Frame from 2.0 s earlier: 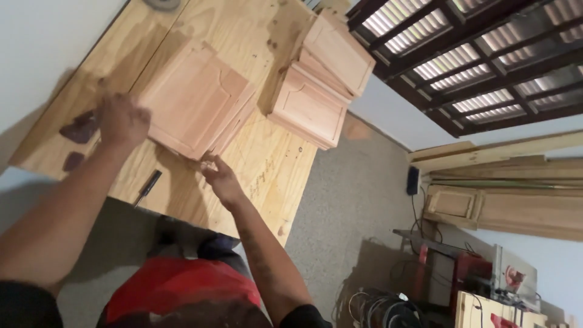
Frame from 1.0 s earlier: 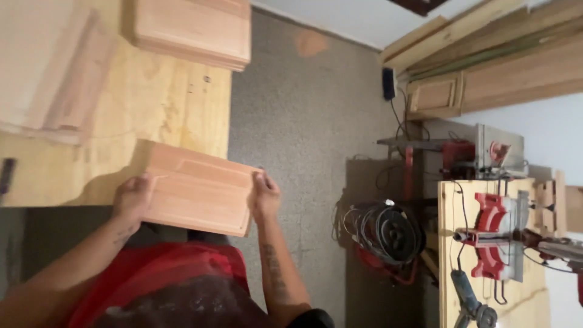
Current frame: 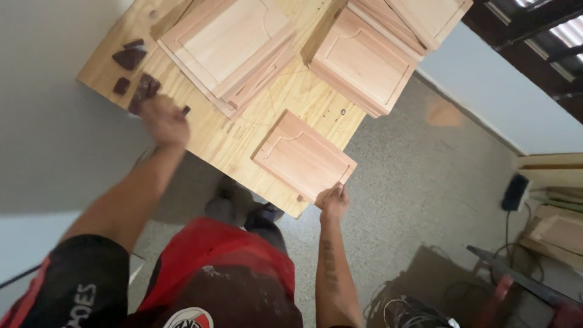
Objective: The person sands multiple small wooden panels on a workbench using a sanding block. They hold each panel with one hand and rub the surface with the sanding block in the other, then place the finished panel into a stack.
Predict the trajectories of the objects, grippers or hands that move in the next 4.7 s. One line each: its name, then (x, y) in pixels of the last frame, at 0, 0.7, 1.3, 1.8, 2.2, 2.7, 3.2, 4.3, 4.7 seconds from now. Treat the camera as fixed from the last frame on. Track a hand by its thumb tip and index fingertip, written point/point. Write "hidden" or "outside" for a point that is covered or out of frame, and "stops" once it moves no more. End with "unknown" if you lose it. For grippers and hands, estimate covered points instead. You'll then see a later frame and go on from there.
small wooden panel with routed groove: (305, 159) (304, 157) (316, 164) (316, 158) (310, 158) (311, 152) (307, 156) (321, 162) (318, 158)
dark sanding block: (144, 93) (251, 229) (327, 227) (349, 168) (349, 162) (345, 175) (321, 209) (304, 215) (310, 205)
left hand: (182, 107)/(174, 98) (245, 235)/(256, 229) (340, 180)/(346, 168) (351, 159)/(343, 154) (348, 159)/(339, 153) (344, 154)/(337, 147) (343, 153)/(338, 147) (354, 158)/(350, 157) (351, 159)/(344, 153)
right hand: (342, 185)/(343, 183) (232, 242)/(265, 208) (327, 229)/(348, 223) (356, 169)/(372, 161) (355, 166)/(365, 159) (349, 173)/(358, 164) (336, 199)/(344, 190) (341, 207)/(338, 194) (338, 199)/(338, 190)

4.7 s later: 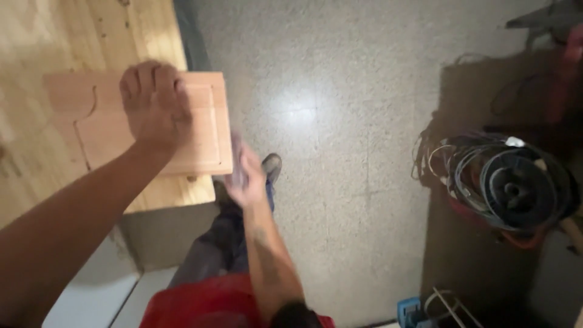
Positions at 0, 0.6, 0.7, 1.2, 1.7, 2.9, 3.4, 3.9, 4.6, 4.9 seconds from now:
small wooden panel with routed groove: (141, 124) (134, 116) (140, 123) (143, 120) (133, 116) (122, 122) (136, 142) (180, 147) (187, 121) (182, 128)
dark sanding block: (238, 161) (228, 103) (233, 115) (218, 43) (218, 68) (197, 55) (233, 112) (241, 207) (243, 135) (238, 89)
left hand: (182, 87)/(171, 83) (180, 85)/(170, 80) (181, 85)/(170, 79) (181, 89)/(169, 82) (181, 87)/(169, 83) (170, 84)/(164, 77) (195, 133)/(195, 111) (201, 119)/(193, 82) (211, 118)/(200, 76) (210, 123)/(198, 81)
right hand: (237, 148)/(233, 131) (227, 107)/(232, 80) (226, 111)/(233, 84) (220, 41)/(214, 22) (212, 53)/(205, 66) (196, 69)/(196, 42) (224, 117)/(226, 92) (243, 204)/(239, 175) (230, 142)/(236, 101) (214, 98)/(234, 65)

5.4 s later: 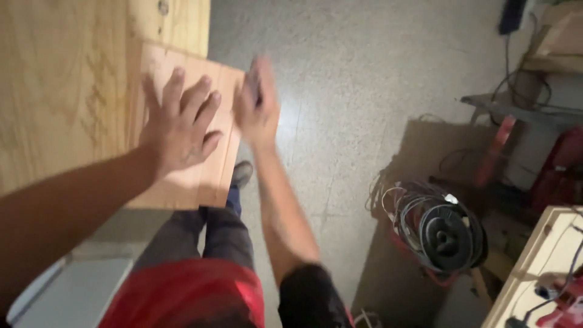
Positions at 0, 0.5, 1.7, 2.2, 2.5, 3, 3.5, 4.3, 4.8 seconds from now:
small wooden panel with routed groove: (187, 128) (181, 128) (186, 131) (178, 127) (175, 127) (143, 144) (153, 145) stops
dark sanding block: (253, 87) (236, 148) (243, 78) (239, 50) (246, 56) (232, 193) (228, 207) (217, 207) (224, 183)
left hand: (222, 140)/(216, 96) (220, 145)/(216, 95) (213, 137)/(211, 97) (217, 138)/(211, 93) (213, 140)/(209, 95) (191, 123)/(191, 75) (202, 126)/(192, 113) (201, 132)/(195, 115) unknown
right hand: (241, 101)/(261, 74) (230, 155)/(236, 134) (241, 57)/(235, 65) (231, 59)/(252, 71) (239, 60)/(239, 40) (223, 189)/(227, 170) (226, 210)/(227, 181) (207, 211)/(214, 190) (221, 181)/(222, 166)

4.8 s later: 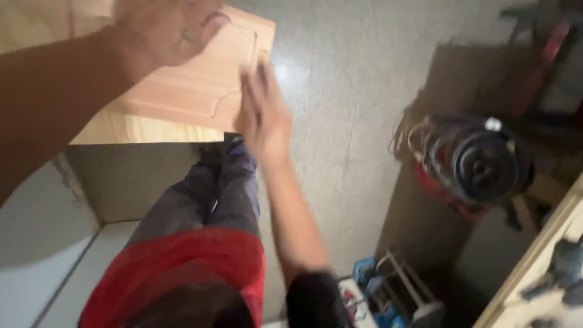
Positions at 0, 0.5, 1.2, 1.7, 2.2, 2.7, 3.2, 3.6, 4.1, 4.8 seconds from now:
small wooden panel with routed groove: (165, 53) (169, 52) (164, 50) outside outside (189, 18) (210, 45) (180, 19) (185, 20) (180, 49)
dark sanding block: (255, 93) (256, 107) (271, 79) (323, 101) (382, 125) (456, 156) outside outside (290, 39) (280, 5)
right hand: (251, 92)/(251, 67) (248, 107)/(262, 84) (260, 88)/(276, 61) unknown

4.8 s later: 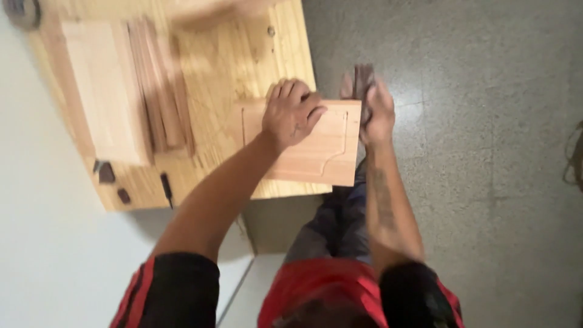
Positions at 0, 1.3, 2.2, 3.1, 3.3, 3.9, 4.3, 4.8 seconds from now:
small wooden panel with routed groove: (296, 141) (297, 124) (296, 132) (289, 127) (295, 133) (292, 137) (295, 138) (293, 130)
dark sanding block: (363, 91) (376, 144) (337, 86) (325, 82) (315, 48) (340, 179) (335, 60) (332, 60)
left hand: (324, 109)/(315, 103) (345, 122)/(345, 99) (326, 118)/(310, 87) (318, 113)/(301, 81) (320, 119)/(308, 87) (313, 123)/(303, 91) (316, 124)/(309, 93) (310, 121)/(307, 91)
right hand: (368, 88)/(359, 71) (361, 147)/(366, 129) (322, 89)/(332, 61) (315, 93)/(320, 59) (305, 55)/(310, 28) (334, 174)/(339, 152) (327, 54)/(331, 32) (333, 44)/(329, 60)

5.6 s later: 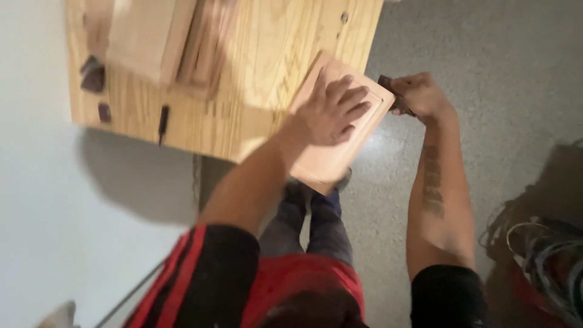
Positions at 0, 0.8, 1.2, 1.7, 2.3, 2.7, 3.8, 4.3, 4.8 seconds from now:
small wooden panel with routed groove: (332, 123) (324, 150) (323, 146) (321, 145) (313, 142) (316, 152) (319, 145) (352, 137) (352, 135)
dark sanding block: (397, 95) (385, 159) (379, 150) (386, 147) (389, 123) (372, 154) (381, 118) (375, 207) (385, 178)
left hand: (355, 124)/(370, 100) (375, 137)/(369, 124) (374, 131)/(369, 121) (373, 130)/(368, 120) (365, 128)/(366, 122) (369, 139)/(365, 131) (368, 132)/(364, 123) (365, 137)/(365, 107) (361, 140)/(364, 108)
right hand: (393, 84)/(389, 100) (387, 158)/(387, 138) (384, 143)/(381, 127) (381, 146)/(392, 128) (384, 121)/(391, 106) (368, 151)/(380, 137) (379, 127)/(372, 117) (381, 205)/(377, 184) (374, 176)/(391, 160)

